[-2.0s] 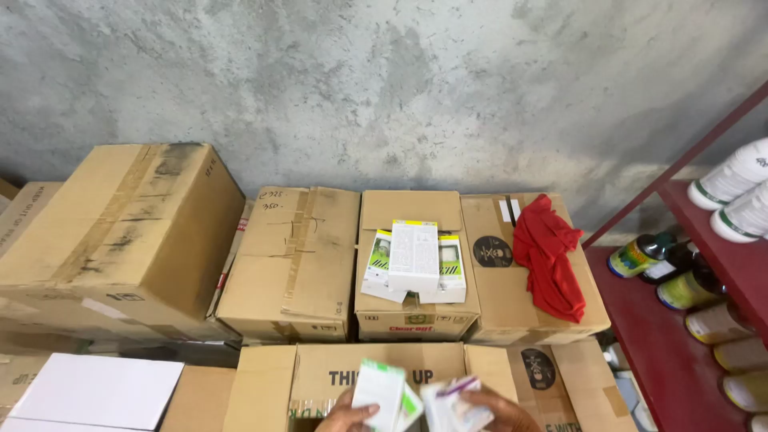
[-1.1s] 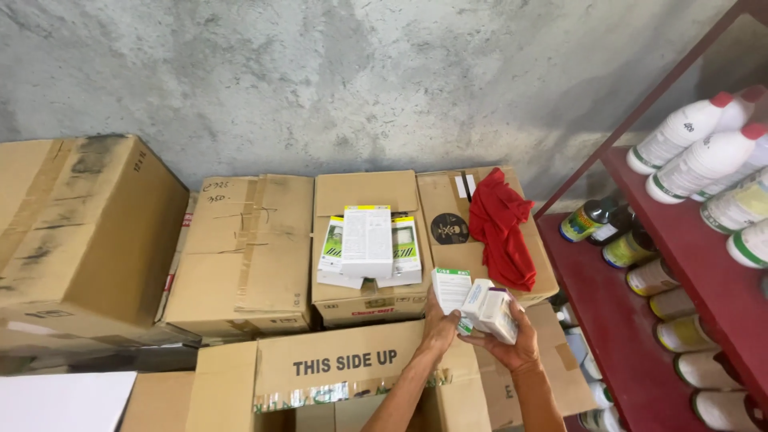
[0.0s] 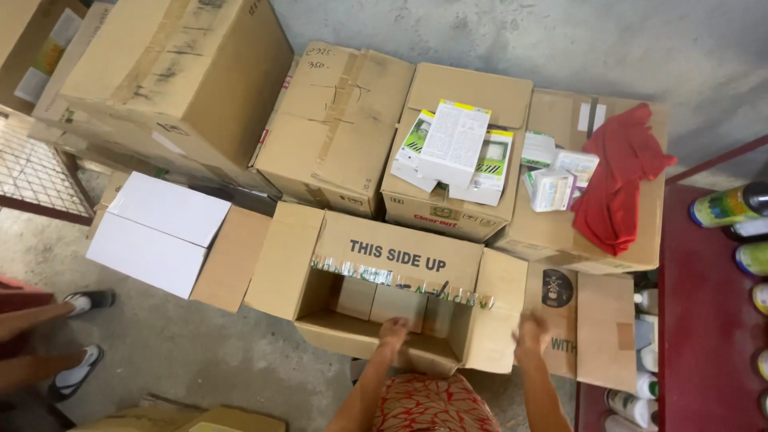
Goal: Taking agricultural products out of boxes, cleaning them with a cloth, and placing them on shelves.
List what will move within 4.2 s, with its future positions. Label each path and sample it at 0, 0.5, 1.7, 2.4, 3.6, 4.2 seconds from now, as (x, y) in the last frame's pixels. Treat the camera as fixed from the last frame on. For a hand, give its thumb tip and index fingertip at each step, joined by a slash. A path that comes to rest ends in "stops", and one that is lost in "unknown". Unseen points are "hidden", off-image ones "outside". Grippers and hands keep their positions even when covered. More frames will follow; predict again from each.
cardboard carton marked THIS SIDE UP: (386, 294) (372, 307) (317, 279) (313, 279) (358, 291) (360, 303)
left hand: (408, 316)/(412, 316) (287, 336)/(268, 330) (340, 332)/(337, 299) (225, 294)/(246, 286) (303, 270)/(294, 256) (331, 256)/(334, 223)
right hand: (527, 308)/(530, 307) (493, 367)/(490, 362) (394, 363)/(408, 332) (395, 349)/(399, 336) (410, 361)/(430, 381) (312, 332)/(329, 345)

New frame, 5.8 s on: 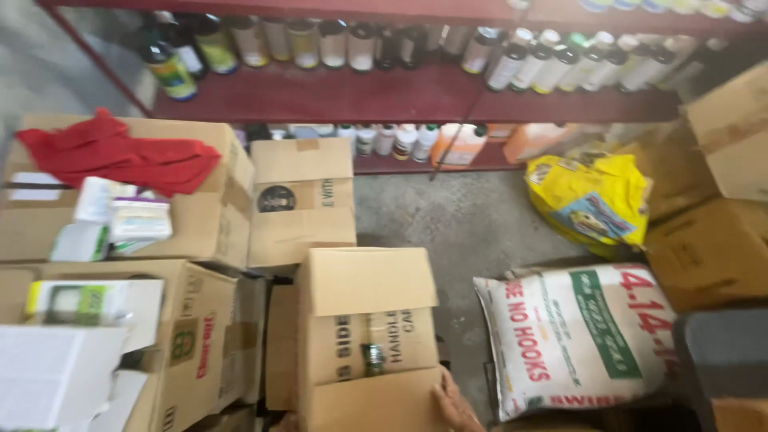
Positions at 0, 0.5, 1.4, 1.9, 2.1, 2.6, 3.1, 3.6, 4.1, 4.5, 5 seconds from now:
cardboard carton marked THIS SIDE UP: (370, 346) (377, 335) (455, 319) (481, 276) (491, 253) (493, 203) (493, 203) (493, 203) (493, 203) hidden hidden
right hand: (435, 384)/(440, 364) (452, 387)/(442, 375) (551, 368)/(536, 366) (573, 312)/(559, 315) (578, 271)/(564, 277) (565, 209)/(580, 214) (495, 292)/(503, 293) (457, 229)/(451, 228) (392, 227)/(384, 235) (343, 256)/(334, 285) (276, 360)/(268, 365)

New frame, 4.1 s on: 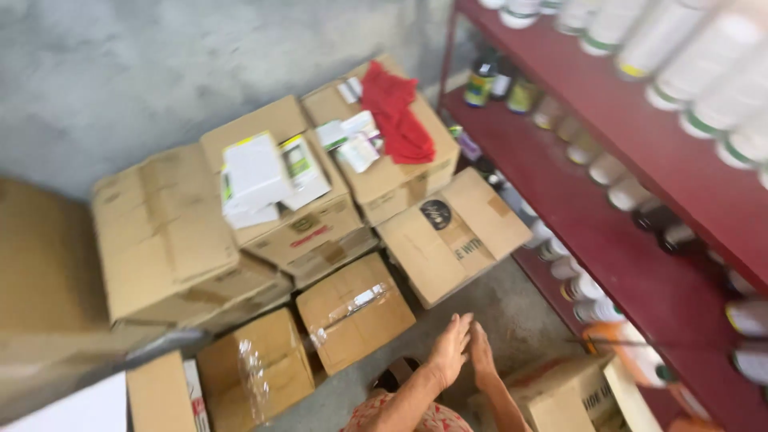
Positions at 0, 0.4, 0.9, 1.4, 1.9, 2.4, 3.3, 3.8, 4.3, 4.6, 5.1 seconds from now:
red cloth: (396, 112) (396, 112) (396, 112) (396, 112) (396, 112) (384, 124) (391, 155) (391, 173) (404, 108) (397, 119) (410, 93)
small white and purple box: (359, 152) (359, 152) (359, 152) (359, 152) (347, 156) (361, 160) (387, 155) (380, 192) (365, 189) (367, 187) (371, 173)
small white and purple box: (360, 125) (360, 125) (360, 125) (360, 125) (360, 125) (360, 125) (360, 125) (360, 125) (360, 125) (360, 125) (351, 143)
left hand: (455, 317)/(472, 316) (410, 324)/(403, 306) (298, 287)/(287, 279) (328, 236)/(326, 227) (358, 156)/(318, 149) (361, 163)/(344, 159) (392, 155)/(381, 152) (384, 190)/(392, 187) (369, 194)/(373, 193) (371, 191)/(365, 194) (373, 194)/(352, 200)
right hand: (479, 324)/(470, 321) (426, 298)/(402, 304) (328, 297)/(324, 294) (356, 236)/(351, 231) (400, 166)/(397, 148) (405, 145)/(396, 139) (398, 124)/(392, 133) (392, 171)/(395, 158) (408, 74)/(410, 73) (377, 118)/(373, 90) (363, 142)/(353, 122)

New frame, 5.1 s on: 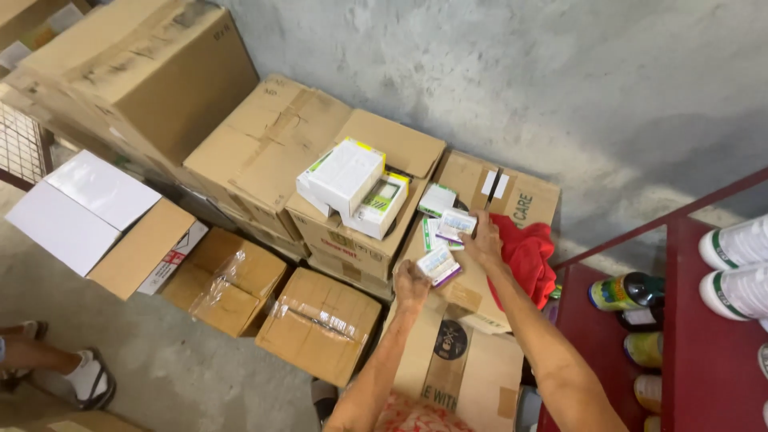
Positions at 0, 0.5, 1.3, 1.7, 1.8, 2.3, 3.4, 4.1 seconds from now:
red cloth: (526, 258) (526, 258) (484, 279) (486, 299) (484, 285) (478, 281) (531, 257) (531, 257)
small white and purple box: (438, 266) (430, 270) (430, 270) (430, 270) (430, 270) (430, 270) (450, 279) (438, 286)
small white and purple box: (457, 226) (454, 288) (467, 288) (488, 285) (483, 283) (487, 272) (450, 266) (438, 272)
left hand: (427, 279)/(409, 264) (452, 287)/(443, 270) (474, 300)/(474, 276) (475, 303)/(478, 275) (471, 300)/(478, 272) (476, 284)/(469, 261) (448, 294)/(429, 257) (437, 300)/(429, 260)
right hand: (461, 238)/(472, 215) (475, 275)/(477, 254) (483, 285)/(492, 264) (515, 267)/(504, 261) (507, 267)/(498, 259) (512, 275)/(492, 262) (456, 284)/(467, 252) (453, 297)/(448, 259)

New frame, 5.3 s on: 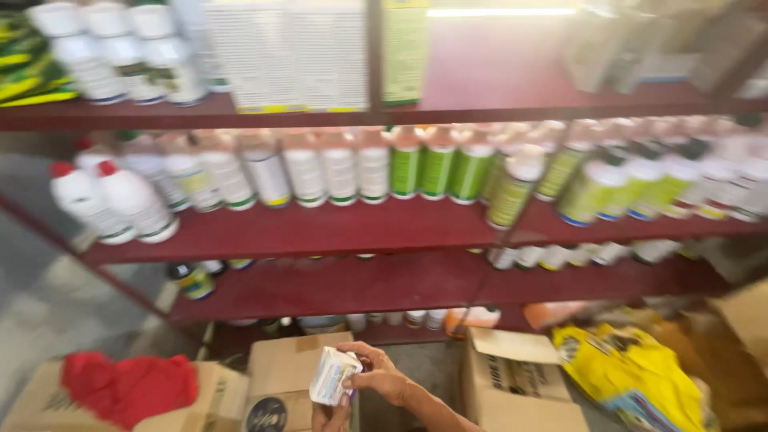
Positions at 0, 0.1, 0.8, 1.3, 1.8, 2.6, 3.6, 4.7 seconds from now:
small white and purple box: (340, 379) (372, 366) (530, 314) (588, 301) (658, 288) outside outside outside
small white and purple box: (329, 374) (360, 359) (512, 314) (579, 296) (645, 285) outside outside (730, 126)
left hand: (347, 393)/(328, 368) (363, 379)/(338, 356) (511, 308)/(513, 301) (571, 308)/(566, 289) (638, 292)/(630, 273) outside/(737, 221) outside (727, 143)/(695, 115)
right hand: (350, 384)/(338, 349) (384, 371)/(372, 337) (540, 328)/(541, 297) (595, 316)/(601, 285) (656, 306)/(678, 274) outside outside outside

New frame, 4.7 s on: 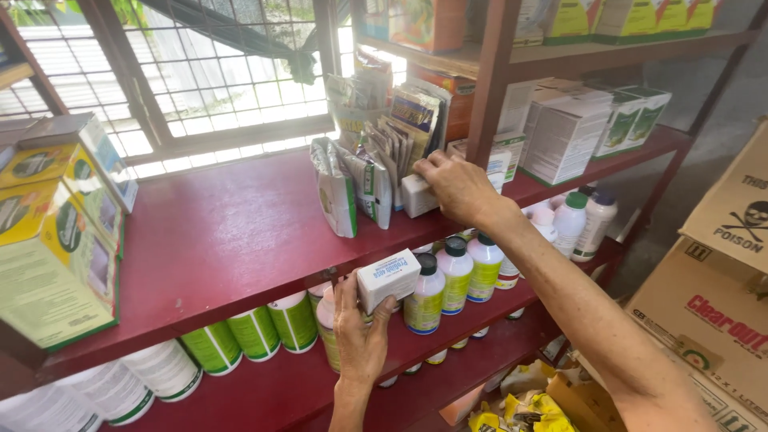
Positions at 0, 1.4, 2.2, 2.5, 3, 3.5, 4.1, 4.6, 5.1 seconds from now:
small white and purple box: (419, 194) (437, 212) (428, 220) (428, 220) hidden hidden hidden hidden hidden
small white and purple box: (389, 278) (433, 188) (429, 199) (429, 199) hidden hidden hidden hidden hidden
left hand: (393, 295)/(360, 267) (430, 225)/(411, 189) (429, 240)/(405, 209) (394, 341)/(392, 330) outside outside outside unknown
right hand: (437, 192)/(417, 172) (457, 204)/(443, 185) (467, 250)/(460, 205) (449, 310)/(438, 285) outside outside outside unknown

